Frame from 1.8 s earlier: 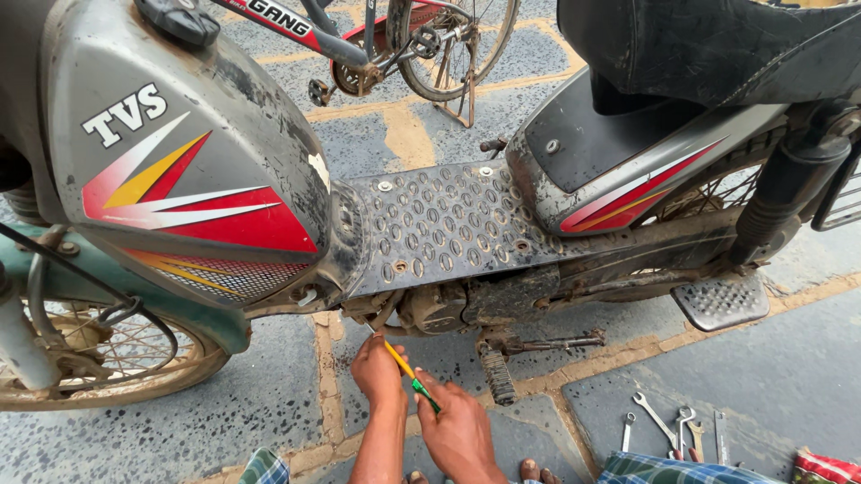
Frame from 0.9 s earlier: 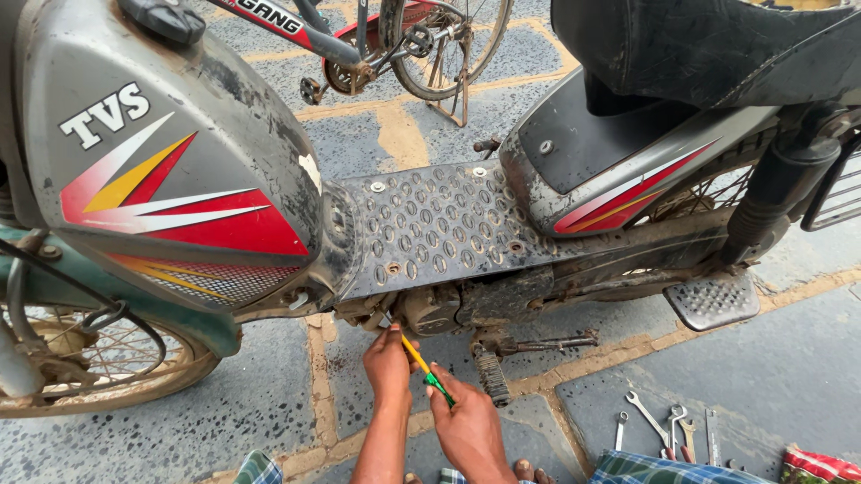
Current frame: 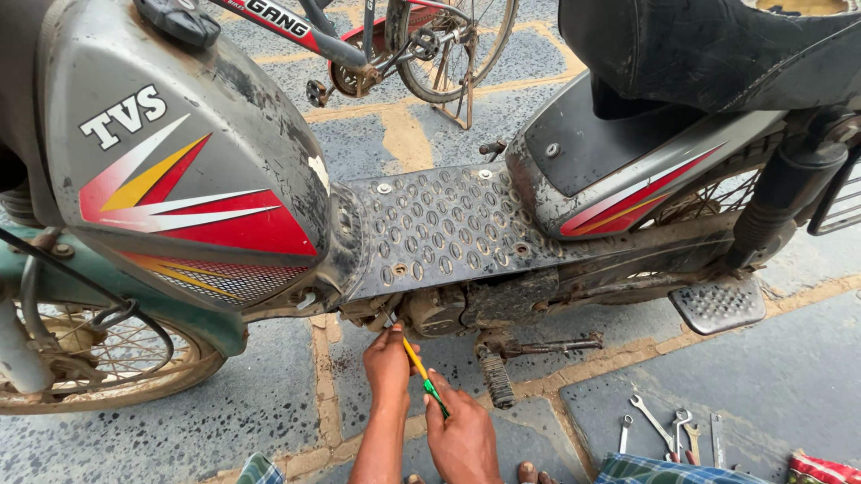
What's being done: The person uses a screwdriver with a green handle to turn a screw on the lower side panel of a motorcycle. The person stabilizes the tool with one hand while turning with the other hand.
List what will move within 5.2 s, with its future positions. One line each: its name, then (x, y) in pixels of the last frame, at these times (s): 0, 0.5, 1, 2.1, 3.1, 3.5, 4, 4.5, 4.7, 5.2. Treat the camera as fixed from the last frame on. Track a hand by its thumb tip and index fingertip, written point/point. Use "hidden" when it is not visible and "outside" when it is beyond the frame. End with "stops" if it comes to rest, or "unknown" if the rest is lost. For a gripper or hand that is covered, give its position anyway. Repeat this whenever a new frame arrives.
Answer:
green-handled screwdriver with yellow shaft: (421, 371) (422, 373) (417, 376) (389, 370) (357, 369) (358, 362) (367, 360) (383, 333) (380, 333) (373, 338)
left hand: (397, 328)/(406, 326) (395, 331)/(405, 330) (390, 333)/(401, 330) (356, 335)/(363, 328) (353, 332)/(360, 324) (354, 329)/(363, 321) (362, 319)/(367, 315) (372, 314)/(379, 310) stops
right hand: (429, 397)/(432, 368) (427, 399)/(432, 369) (425, 400)/(430, 373) (401, 401)/(407, 363) (358, 440)/(350, 404) (358, 435)/(349, 388) (363, 410)/(363, 374) (377, 359)/(383, 330) (377, 367)/(387, 332) (372, 380)/(370, 349)

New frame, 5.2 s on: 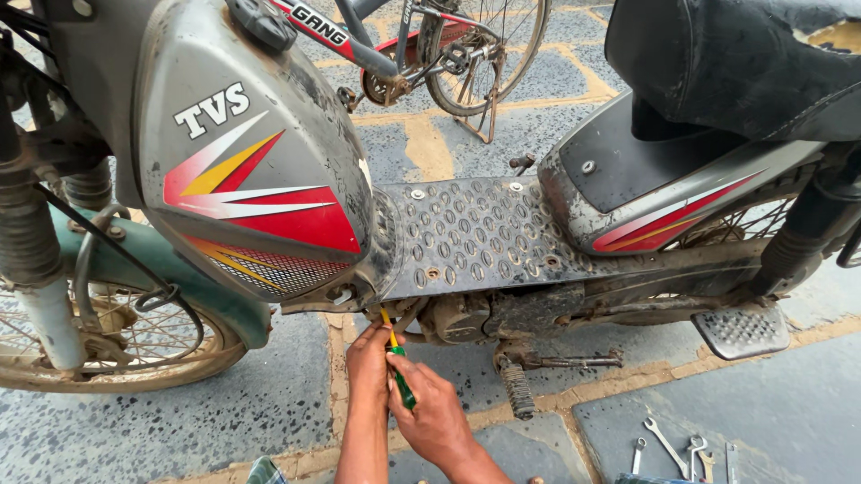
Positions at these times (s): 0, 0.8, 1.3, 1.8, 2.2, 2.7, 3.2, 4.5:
green-handled screwdriver with yellow shaft: (393, 344) (405, 350) (406, 362) (414, 375) (417, 366) (416, 363) (412, 364) (407, 365)
left hand: (386, 325)/(391, 315) (401, 327)/(407, 322) (401, 333)/(404, 325) (405, 344)/(411, 335) (404, 340)/(409, 333) (404, 333)/(410, 330) stops
right hand: (393, 386)/(392, 355) (398, 389)/(407, 358) (404, 417)/(403, 375) (418, 434)/(409, 383) (418, 414)/(413, 378) (426, 415)/(410, 377) (420, 418)/(406, 380) (400, 413)/(403, 378)

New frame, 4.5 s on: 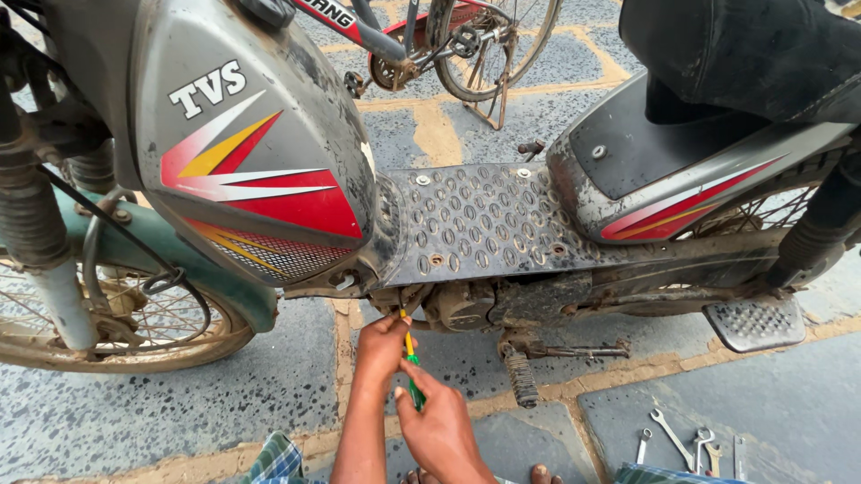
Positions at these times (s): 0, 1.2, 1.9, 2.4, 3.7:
green-handled screwdriver with yellow shaft: (410, 351) (402, 370) (421, 375) (421, 373) (410, 359)
left hand: (407, 319)/(411, 317) (393, 333)/(385, 324) (410, 323)/(412, 315) (415, 322)/(416, 314) (403, 321)/(405, 311)
right hand: (402, 398)/(406, 364) (406, 399)/(410, 362) (429, 408)/(425, 400) (440, 391)/(418, 396) (412, 379)/(401, 382)

